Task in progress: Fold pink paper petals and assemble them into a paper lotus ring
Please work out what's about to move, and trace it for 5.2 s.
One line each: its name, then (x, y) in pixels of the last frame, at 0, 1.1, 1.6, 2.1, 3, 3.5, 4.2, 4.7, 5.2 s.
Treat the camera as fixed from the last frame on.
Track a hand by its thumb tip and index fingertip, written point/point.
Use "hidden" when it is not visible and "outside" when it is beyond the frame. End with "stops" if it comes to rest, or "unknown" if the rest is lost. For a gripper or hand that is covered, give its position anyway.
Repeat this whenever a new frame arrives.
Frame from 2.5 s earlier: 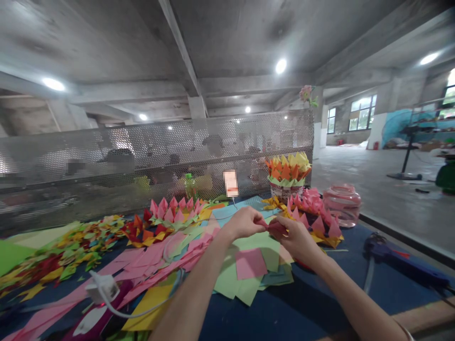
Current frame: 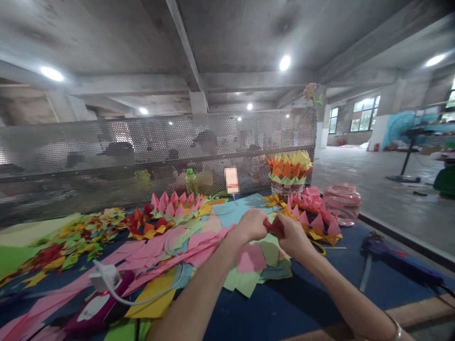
long chain of folded pink paper petals: (202, 248) (201, 246) (195, 251) (228, 240) (241, 226) (173, 260) stops
pink paper square: (251, 258) (251, 258) (251, 258) (251, 258) (251, 258) (251, 258) (237, 234) (227, 225) (227, 226)
left hand: (263, 231)/(267, 233) (262, 231)/(265, 232) (273, 232)/(275, 215) (195, 261)/(197, 248) (210, 233)/(209, 225) (234, 237)/(235, 233) (236, 236)/(235, 235) (227, 229)/(224, 227) (227, 230)/(224, 229)
right hand: (275, 228)/(275, 230) (271, 228)/(272, 231) (273, 227)/(274, 228) (275, 227)/(274, 226) (281, 220)/(281, 212) (266, 254)/(251, 245) (243, 227)/(242, 221) (247, 227)/(247, 217) (245, 229)/(246, 225)

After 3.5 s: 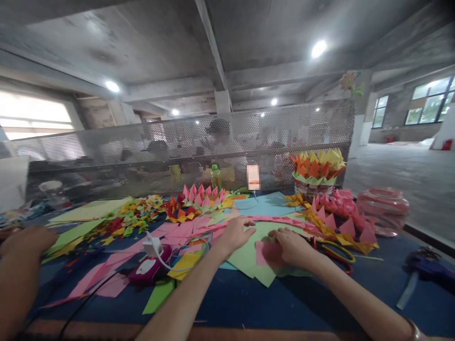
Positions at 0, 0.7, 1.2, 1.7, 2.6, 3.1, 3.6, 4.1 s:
pink paper square: (265, 253) (257, 227) (249, 218) stops
left hand: (255, 229)/(256, 226) (257, 228)/(256, 227) (248, 220)/(245, 220) stops
right hand: (286, 251)/(270, 240) (264, 221)/(263, 215) (268, 222)/(268, 213) (266, 224)/(267, 220) (268, 221)/(269, 211) (267, 221)/(267, 212) (268, 221)/(269, 207) (268, 221)/(271, 205)

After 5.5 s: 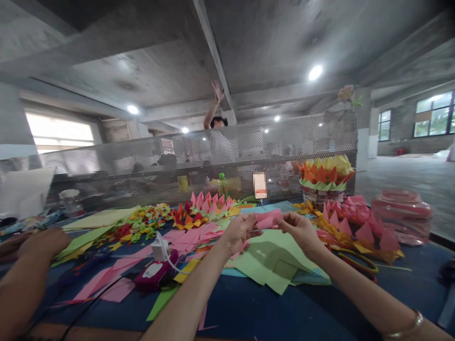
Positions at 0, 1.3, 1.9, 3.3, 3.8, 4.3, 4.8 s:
left hand: (259, 217)/(261, 220) (268, 227)/(265, 227) (270, 231)/(266, 230) (267, 232)/(262, 227) (269, 234)/(262, 231) (265, 230)/(256, 230) (261, 227)/(256, 227)
right hand: (276, 220)/(280, 226) (274, 222)/(276, 228) (274, 222)/(278, 230) (273, 227)/(271, 219) (269, 233)/(271, 220) (271, 228)/(272, 220) (272, 229)/(273, 225)

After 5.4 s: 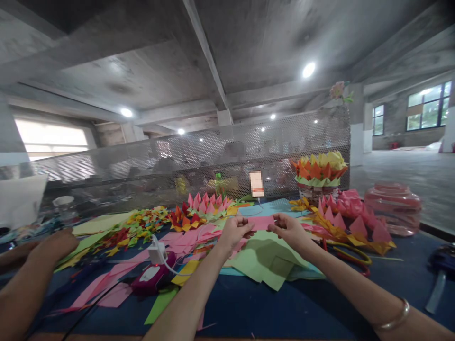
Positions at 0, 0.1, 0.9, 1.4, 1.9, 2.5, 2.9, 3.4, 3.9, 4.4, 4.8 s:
pink paper square: (260, 223) (260, 223) (259, 230) (260, 231) (261, 233) (258, 233) (260, 233) (257, 238) (254, 231) stops
left hand: (258, 223)/(253, 226) (258, 224)/(252, 226) (256, 221)/(256, 230) (258, 221)/(259, 221) (262, 228)/(262, 225) (260, 224)/(262, 225) (263, 233)/(262, 223) (263, 247)/(266, 232) (260, 234)/(259, 229) stops
right hand: (269, 225)/(268, 222) (269, 225)/(269, 221) (276, 227)/(266, 221) (276, 227)/(266, 220) (275, 227)/(265, 220) (275, 228)/(264, 220) (275, 228)/(265, 222) (273, 234)/(259, 222) (270, 237)/(260, 238) (265, 240)/(259, 241) (265, 241)/(259, 242)

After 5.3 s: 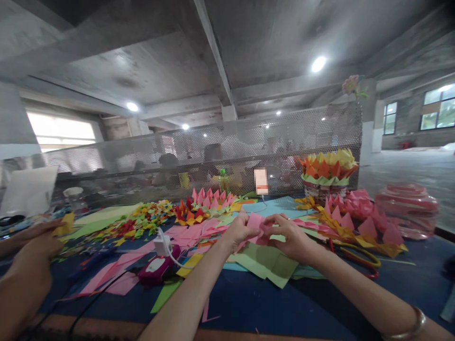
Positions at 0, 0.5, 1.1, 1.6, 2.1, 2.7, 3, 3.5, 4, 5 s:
pink paper square: (258, 227) (257, 227) (258, 226) (263, 222) (267, 221) (267, 220) (268, 220) stops
left hand: (266, 233)/(264, 227) (267, 233)/(266, 225) (263, 233)/(266, 225) (268, 239)/(272, 223) (272, 235)/(274, 223) (273, 232)/(272, 223) (273, 233)/(272, 224) (272, 229)/(270, 222) (272, 230)/(271, 233) (272, 228)/(267, 233)
right hand: (268, 241)/(263, 241) (268, 241)/(263, 240) (269, 238)/(266, 236) (271, 230)/(271, 231) (272, 228)/(274, 229) (271, 228)/(278, 214) (270, 229)/(276, 211) (271, 226)/(276, 210) stops

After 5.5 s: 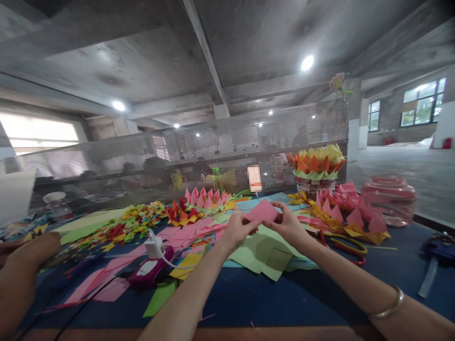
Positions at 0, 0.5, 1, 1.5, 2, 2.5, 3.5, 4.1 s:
pink paper square: (262, 212) (262, 211) (262, 213) (261, 212) (263, 218) (264, 231) stops
right hand: (264, 220)/(269, 206) (263, 220)/(269, 207) (264, 221)/(269, 207) (264, 221)/(267, 210) (260, 226)/(262, 214) (265, 220)/(265, 221) (266, 220)/(258, 216) (268, 222)/(255, 217)

